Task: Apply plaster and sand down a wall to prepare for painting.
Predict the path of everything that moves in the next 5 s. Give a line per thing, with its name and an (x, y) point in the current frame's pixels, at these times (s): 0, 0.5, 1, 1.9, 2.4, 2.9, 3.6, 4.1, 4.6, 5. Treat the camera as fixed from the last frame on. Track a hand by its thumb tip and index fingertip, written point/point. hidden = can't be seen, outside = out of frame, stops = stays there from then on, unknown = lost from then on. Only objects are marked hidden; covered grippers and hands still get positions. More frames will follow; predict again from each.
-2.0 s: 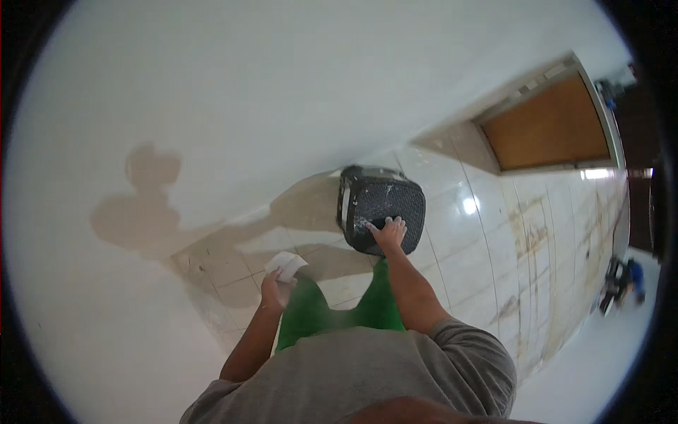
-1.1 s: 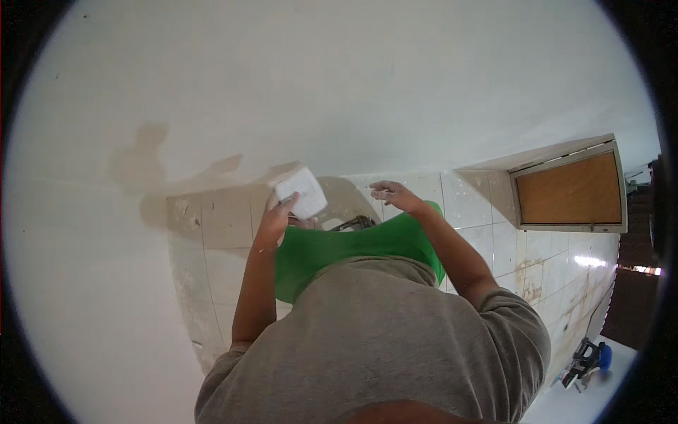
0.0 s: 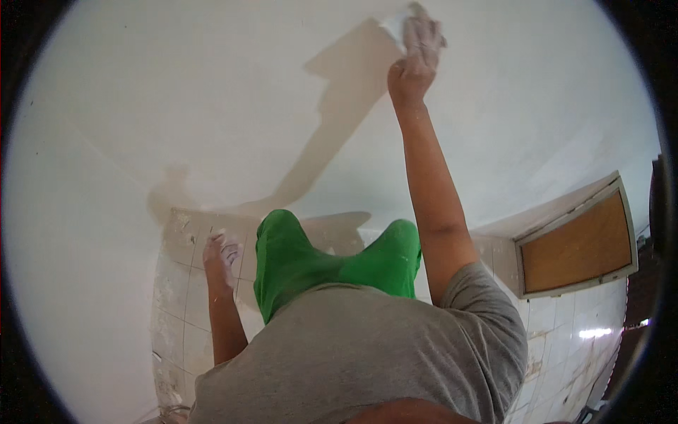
white dusty sandpaper sheet: (408, 29) (370, 126) (401, 23) (369, 83) (360, 187) (295, 49) (329, 17) (352, 63) (337, 114) (371, 56)
left hand: (222, 236)/(224, 232) (251, 227)/(254, 223) (308, 187)/(318, 206) (322, 231)/(320, 234) (335, 184)/(344, 181) (295, 61)/(308, 35) (349, 39)/(340, 9) (359, 84)/(359, 56) (347, 120)/(347, 99) (375, 78)/(388, 58)
right hand: (410, 59)/(412, 29) (364, 140)/(370, 116) (398, 46)/(395, 20) (374, 110)/(365, 83) (371, 183)/(365, 176) (354, 214)/(346, 212) (358, 212)/(351, 213) (378, 214)/(369, 214) (383, 209)/(372, 221) (387, 203)/(375, 215)

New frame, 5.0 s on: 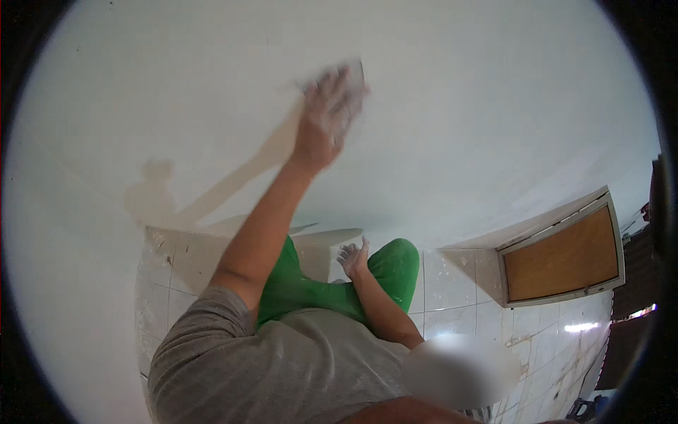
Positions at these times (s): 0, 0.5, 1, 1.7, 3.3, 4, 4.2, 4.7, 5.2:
white dusty sandpaper sheet: (341, 89) (322, 222) (334, 226) (330, 226) (320, 245) (317, 249) (313, 242) (312, 250) (309, 245)
left hand: (346, 116)/(361, 92) (325, 222)/(328, 213) (331, 234)/(330, 211) (327, 237)/(323, 216) (320, 248)/(338, 227) (326, 243)/(331, 230) (321, 237)/(327, 229) (318, 248)/(327, 234) (313, 237)/(323, 229)
right hand: (364, 236)/(351, 249) (345, 245)/(340, 247) (343, 235)/(341, 219) (338, 236)/(344, 226) (324, 277)/(324, 220) (327, 275)/(330, 223) (317, 279)/(324, 217) (324, 269)/(318, 225) (320, 271)/(321, 215)

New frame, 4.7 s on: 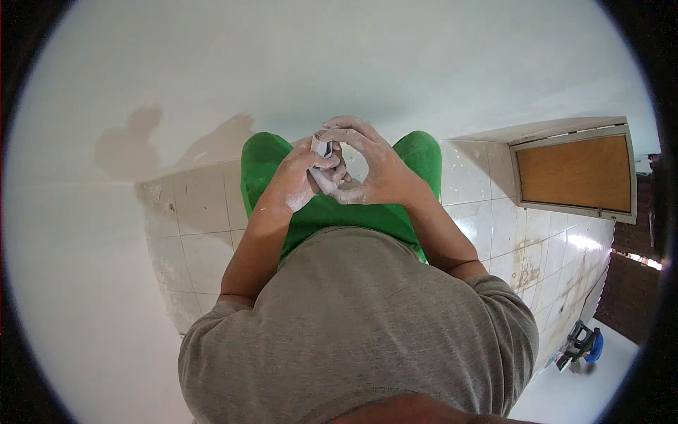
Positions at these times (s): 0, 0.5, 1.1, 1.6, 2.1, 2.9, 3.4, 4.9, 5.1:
white dusty sandpaper sheet: (322, 164) (317, 158) (322, 150) (321, 137) (338, 153) (348, 139) (354, 131) (330, 149) (329, 150)
left hand: (329, 161)/(337, 142) (320, 148)/(331, 136) (325, 159)/(334, 122) (319, 141)/(325, 139) (340, 149)/(347, 138) (342, 158)/(348, 143) (343, 154)/(342, 128) (337, 193)/(348, 128) (339, 192)/(344, 128)
right hand: (340, 185)/(325, 133) (335, 187)/(327, 121) (338, 190)/(337, 117) (333, 192)/(328, 116) (344, 182)/(337, 119) (359, 160)/(365, 128) (353, 151)/(363, 120) (333, 169)/(326, 133) (336, 166)/(332, 142)

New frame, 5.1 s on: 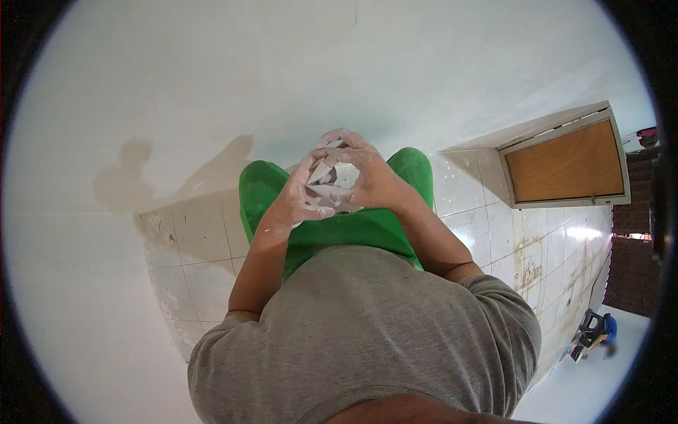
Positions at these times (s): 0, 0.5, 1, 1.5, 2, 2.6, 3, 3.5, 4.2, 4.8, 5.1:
white dusty sandpaper sheet: (321, 174) (341, 134) (363, 46) (357, 22) (365, 19) (363, 29) (358, 71) (360, 15) (352, 78) (341, 87) (363, 39)
left hand: (333, 212)/(333, 152) (311, 175)/(303, 164) (298, 180)/(299, 176) (293, 176)/(297, 175) (301, 174)/(306, 173) (304, 174)/(308, 173) (305, 169)/(310, 166) (304, 176)/(314, 176) (293, 171)/(310, 175) (292, 163)/(306, 167) (297, 167)/(311, 173)
right hand: (329, 188)/(323, 166) (347, 136)/(347, 126) (375, 54)/(361, 41) (360, 28)/(369, 6) (360, 23)/(377, 5) (353, 33)/(360, 13) (350, 76)/(350, 62) (352, 18)/(359, 9) (345, 80)/(352, 75) (340, 95)/(339, 74) (357, 51)/(369, 22)

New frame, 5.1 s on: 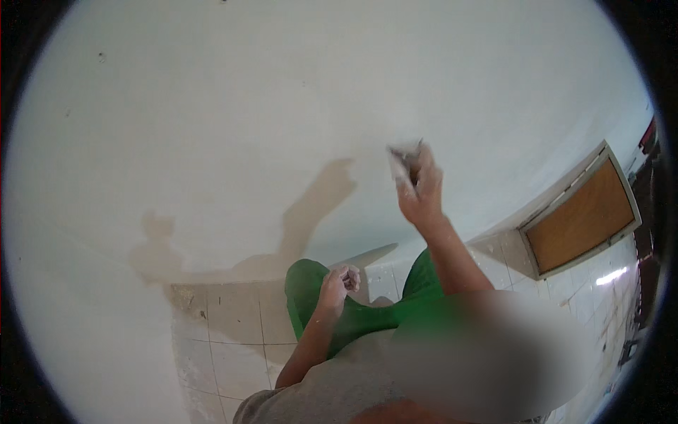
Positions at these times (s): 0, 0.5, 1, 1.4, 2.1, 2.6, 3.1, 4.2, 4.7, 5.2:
white dusty sandpaper sheet: (405, 160) (395, 185) (396, 151) (378, 207) (387, 193) (386, 190) (398, 142) (373, 198) (380, 177) (403, 145)
left hand: (344, 266)/(355, 272) (320, 256)/(343, 253) (335, 258)/(350, 270) (358, 273)/(351, 279) (333, 265)/(332, 275) (337, 265)/(331, 275) (327, 266)/(326, 274) (333, 261)/(336, 269) (328, 257)/(341, 269) (332, 256)/(343, 266)
right hand: (400, 170)/(409, 145) (393, 190)/(393, 173) (394, 161)/(395, 144) (375, 211)/(383, 202) (385, 190)/(398, 171) (381, 190)/(384, 181) (385, 155)/(398, 138) (375, 202)/(376, 184) (386, 185)/(383, 169) (393, 155)/(403, 147)

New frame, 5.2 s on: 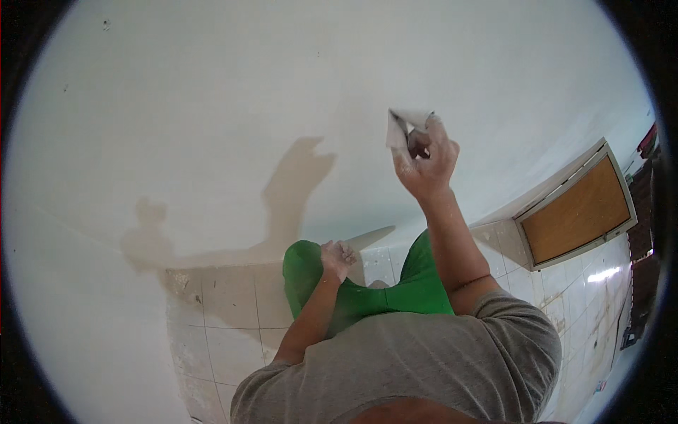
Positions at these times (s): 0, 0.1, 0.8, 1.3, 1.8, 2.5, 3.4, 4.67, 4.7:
white dusty sandpaper sheet: (406, 126) (394, 115) (375, 110) (377, 177) (375, 147) (368, 161) (371, 157) (375, 137) (374, 136)
right hand: (396, 135)/(405, 128) (391, 128)/(395, 119) (379, 120)/(387, 115) (379, 179)/(378, 170) (380, 159)/(376, 150) (371, 171)/(371, 159) (372, 167)/(374, 156) (370, 141)/(381, 143) (370, 141)/(381, 142)

